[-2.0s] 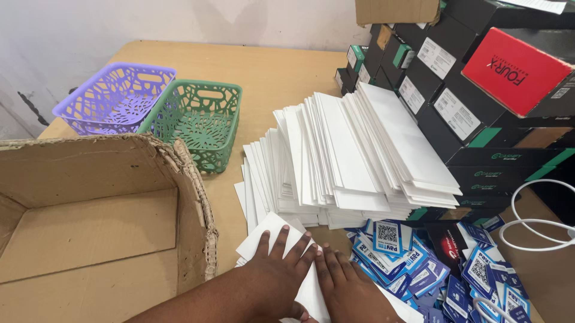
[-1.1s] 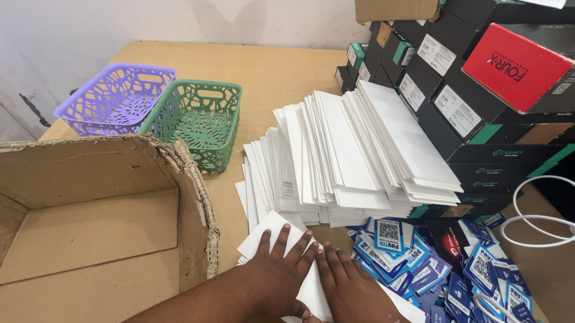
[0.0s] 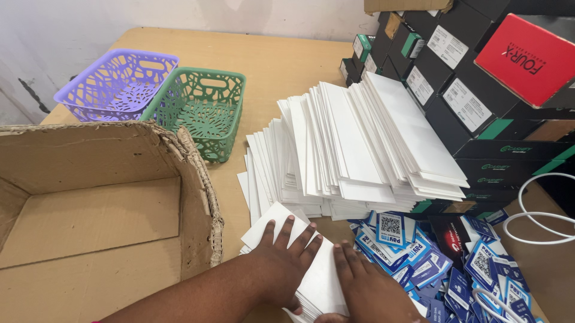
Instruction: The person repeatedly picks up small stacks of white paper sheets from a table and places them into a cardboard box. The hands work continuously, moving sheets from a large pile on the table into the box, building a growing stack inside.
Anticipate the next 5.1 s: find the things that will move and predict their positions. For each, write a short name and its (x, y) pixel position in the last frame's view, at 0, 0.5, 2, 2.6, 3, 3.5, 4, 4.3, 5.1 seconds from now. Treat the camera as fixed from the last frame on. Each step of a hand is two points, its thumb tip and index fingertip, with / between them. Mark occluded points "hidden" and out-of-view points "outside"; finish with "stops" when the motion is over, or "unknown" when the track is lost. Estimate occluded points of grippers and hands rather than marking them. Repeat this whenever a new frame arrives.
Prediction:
small stack of white paper sheets: (322, 276) (322, 285) (323, 302) (333, 297) (331, 285) (437, 192) (348, 205) (311, 194) (91, 213)
left hand: (296, 314)/(316, 238) (285, 314)/(321, 238) (280, 307)/(317, 258) outside/(338, 238) (352, 242)/(332, 169) (360, 275)/(302, 145) (356, 300)/(324, 181) (344, 275)/(294, 142) (84, 237)/(113, 183)
right hand: (325, 313)/(346, 247) outside/(348, 256) outside/(345, 275) outside/(350, 265) outside/(369, 247) (353, 288)/(389, 188) (318, 300)/(323, 214) (307, 316)/(310, 213) (246, 293)/(233, 263)

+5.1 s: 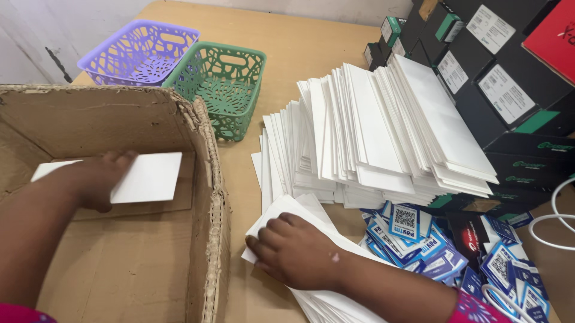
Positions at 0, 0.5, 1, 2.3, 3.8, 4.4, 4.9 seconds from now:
small stack of white paper sheets: (110, 179) (113, 172) (126, 179) stops
small stack of white paper sheets: hidden hidden (314, 265) (323, 273) (376, 175) (272, 114) (117, 158)
left hand: (102, 201)/(131, 152) (127, 175)/(131, 162) (163, 141)/(167, 133) (276, 272)/(305, 219) (359, 260)/(338, 149) (279, 181)/(264, 75) (112, 186)/(122, 127)
right hand: (257, 266)/(246, 236) (257, 272)/(249, 243) (306, 278)/(301, 236) outside/(344, 243) (335, 267)/(349, 193) (321, 291)/(321, 216) (315, 299)/(315, 221)

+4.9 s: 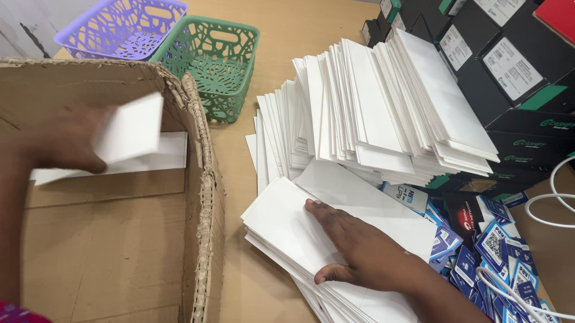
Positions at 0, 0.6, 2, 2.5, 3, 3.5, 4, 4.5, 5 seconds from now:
small stack of white paper sheets: (108, 139) (107, 154) (113, 156) stops
small stack of white paper sheets: (368, 205) (368, 205) (362, 211) (358, 213) (353, 203) (356, 209) (350, 205) (345, 253) (323, 267)
left hand: (104, 168)/(112, 107) (115, 158)/(133, 143) (283, 289)/(321, 229) (261, 306)/(319, 241) (261, 302)/(311, 245) (261, 306)/(320, 239) (258, 320)/(317, 244) (243, 271)/(255, 217) (267, 291)/(301, 223)
right hand: (316, 283)/(317, 204) (320, 272)/(322, 199) (379, 208)/(379, 193) (370, 226)/(375, 204) (311, 246)/(310, 231) (356, 228)/(378, 196) (384, 228)/(385, 207) (343, 310)/(327, 272) (336, 322)/(347, 249)

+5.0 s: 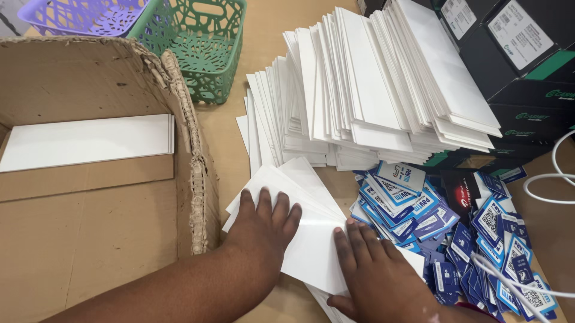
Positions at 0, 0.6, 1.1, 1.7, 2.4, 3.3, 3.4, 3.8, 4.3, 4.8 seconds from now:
small stack of white paper sheets: (319, 249) (316, 252) (317, 248) (324, 245) (512, 191) hidden hidden (68, 119) (76, 162) (76, 156)
left hand: (262, 276)/(295, 206) (261, 261)/(298, 198) (268, 250)/(303, 197) (278, 228)/(314, 186) (361, 211)/(309, 101) (303, 171)/(251, 16) (163, 81)/outside (95, 150)/(97, 67) (88, 198)/(115, 131) (88, 181)/(109, 133)
right hand: (333, 303)/(343, 231) (330, 312)/(345, 232) (332, 303)/(344, 222) (339, 292)/(353, 212) (362, 245)/(415, 153) (314, 272)/(320, 172) (312, 276)/(314, 182) (307, 278)/(302, 193) (305, 274)/(301, 195) (305, 273)/(299, 195)

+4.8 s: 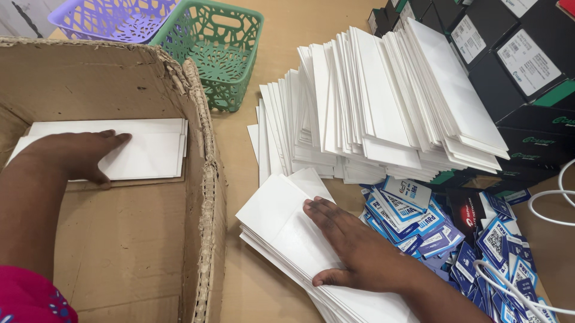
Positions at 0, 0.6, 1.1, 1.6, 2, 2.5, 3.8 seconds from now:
small stack of white paper sheets: (99, 156) (98, 139) (97, 140) (82, 145) (97, 151) stops
small stack of white paper sheets: hidden hidden hidden hidden (321, 252) (325, 256) (443, 215)
worn open cardboard box: (106, 164) (106, 164) (109, 165) (98, 168) (99, 170) (109, 181) (108, 176)
left hand: (103, 180)/(127, 134) (102, 161)/(83, 147) (181, 165)/(188, 143) (166, 162)/(171, 139) (202, 79)/(174, 98) (254, 169)/(227, 107) (367, 289)/(368, 152)
right hand: (314, 285)/(311, 207) (312, 283)/(313, 206) (314, 284)/(313, 206) (311, 283)/(316, 202) (317, 301)/(339, 223) (326, 305)/(344, 229) (339, 275)/(354, 201)

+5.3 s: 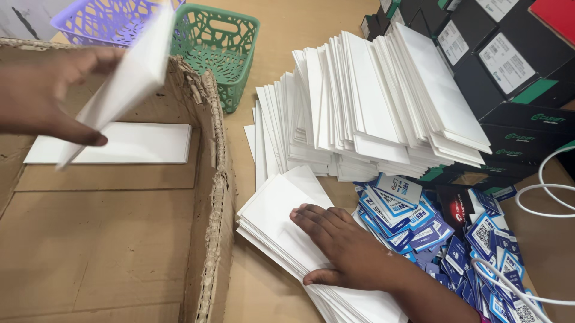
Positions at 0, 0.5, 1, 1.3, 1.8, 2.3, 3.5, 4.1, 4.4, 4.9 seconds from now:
small stack of white paper sheets: (126, 85) (109, 142) (108, 142) (115, 139) stops
small stack of white paper sheets: (319, 251) (319, 251) (319, 251) (319, 251) (324, 239) (332, 220) (388, 174) (337, 210) (326, 207) (270, 73)
left hand: (111, 142)/(132, 64) (110, 161)/(125, 116) (116, 146)/(122, 126) (218, 133)/(223, 129) (299, 209)/(293, 196) (281, 206)/(300, 167) (353, 250)/(340, 161) (349, 260)/(315, 115) (341, 243)/(304, 108) (293, 180)/outside
right hand: (303, 284)/(296, 214) (302, 281)/(295, 215) (307, 260)/(313, 204) (306, 291)/(323, 213) (321, 272)/(339, 198) (331, 262)/(350, 184) (377, 224)/(399, 177) (363, 252)/(334, 203) (349, 236)/(322, 209) (334, 231)/(314, 231)

